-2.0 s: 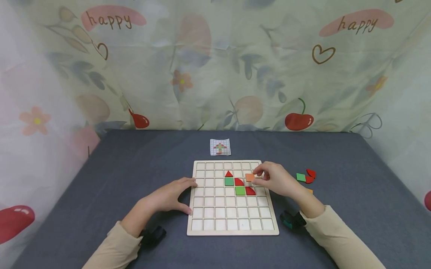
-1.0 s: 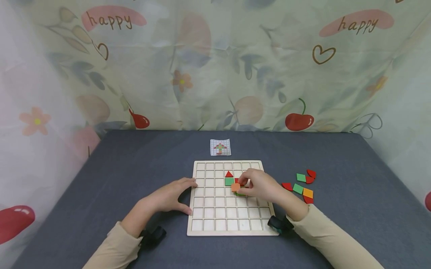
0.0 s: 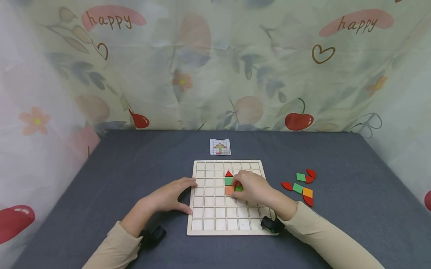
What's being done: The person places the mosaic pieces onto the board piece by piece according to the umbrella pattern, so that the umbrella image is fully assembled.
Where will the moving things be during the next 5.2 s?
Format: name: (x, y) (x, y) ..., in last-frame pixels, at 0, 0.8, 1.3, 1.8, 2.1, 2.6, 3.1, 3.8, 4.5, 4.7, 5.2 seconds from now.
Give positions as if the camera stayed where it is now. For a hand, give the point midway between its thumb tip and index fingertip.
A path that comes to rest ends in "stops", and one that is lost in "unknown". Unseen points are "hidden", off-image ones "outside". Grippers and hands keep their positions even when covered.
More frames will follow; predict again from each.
green square tile: (298, 188) (298, 188) (298, 188) (297, 188) (295, 184) (278, 180) (259, 182) (233, 184) (220, 189) stops
right hand: (232, 191) (266, 176) (291, 186) (293, 188) (290, 185) (276, 181) (257, 182) (232, 185) (220, 189) stops

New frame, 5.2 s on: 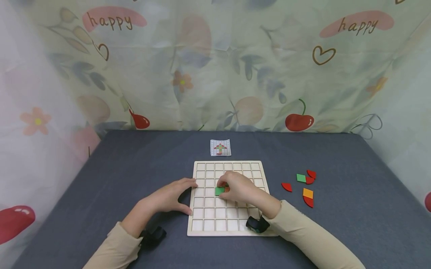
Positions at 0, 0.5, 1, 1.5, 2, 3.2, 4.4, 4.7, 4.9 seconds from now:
red quarter-circle tile: (287, 187) (287, 187) (287, 187) (287, 187) (287, 185) (266, 176) (236, 174) (229, 175) (225, 177)
right hand: (219, 191) (223, 185) (255, 176) (278, 181) (282, 186) (264, 177) (235, 175) (230, 175) (227, 175)

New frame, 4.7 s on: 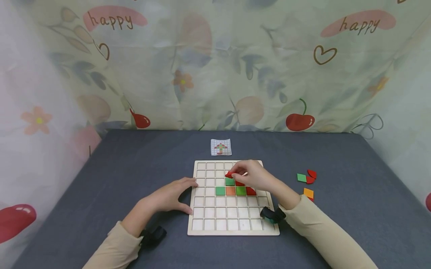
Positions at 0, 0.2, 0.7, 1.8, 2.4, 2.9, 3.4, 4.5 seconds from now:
red quarter-circle tile: (230, 175) (226, 177) (221, 180) stops
right hand: (231, 175) (227, 175) (223, 177) (220, 180) (233, 171) (269, 163) (299, 167) (302, 166)

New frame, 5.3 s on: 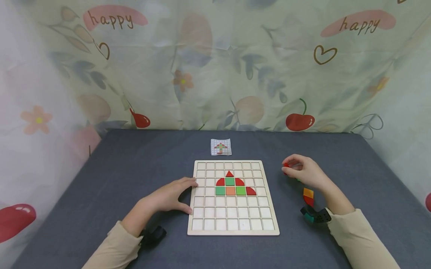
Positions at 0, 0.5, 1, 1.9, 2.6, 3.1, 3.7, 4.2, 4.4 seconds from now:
red quarter-circle tile: (286, 166) (273, 170) (258, 174) (226, 185) (211, 189) stops
right hand: (280, 166) (268, 170) (254, 173) (225, 180) (212, 183) (212, 187) (213, 186) (236, 175) (251, 171)

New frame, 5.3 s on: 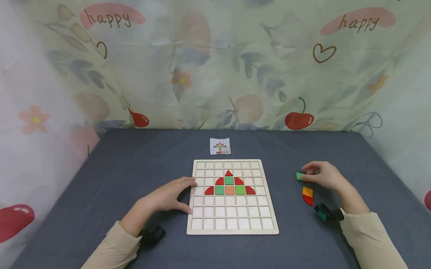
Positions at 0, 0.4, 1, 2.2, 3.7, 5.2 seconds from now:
green square tile: (300, 176) (301, 176) (300, 175) (264, 181) (234, 197) (230, 200)
right hand: (297, 173) (300, 177) (299, 175) (266, 183) (236, 197) (232, 199)

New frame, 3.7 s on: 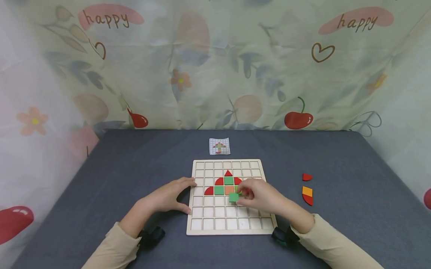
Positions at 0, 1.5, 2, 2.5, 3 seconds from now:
right hand: (236, 197) (232, 199) (243, 188) (276, 173) (299, 185)

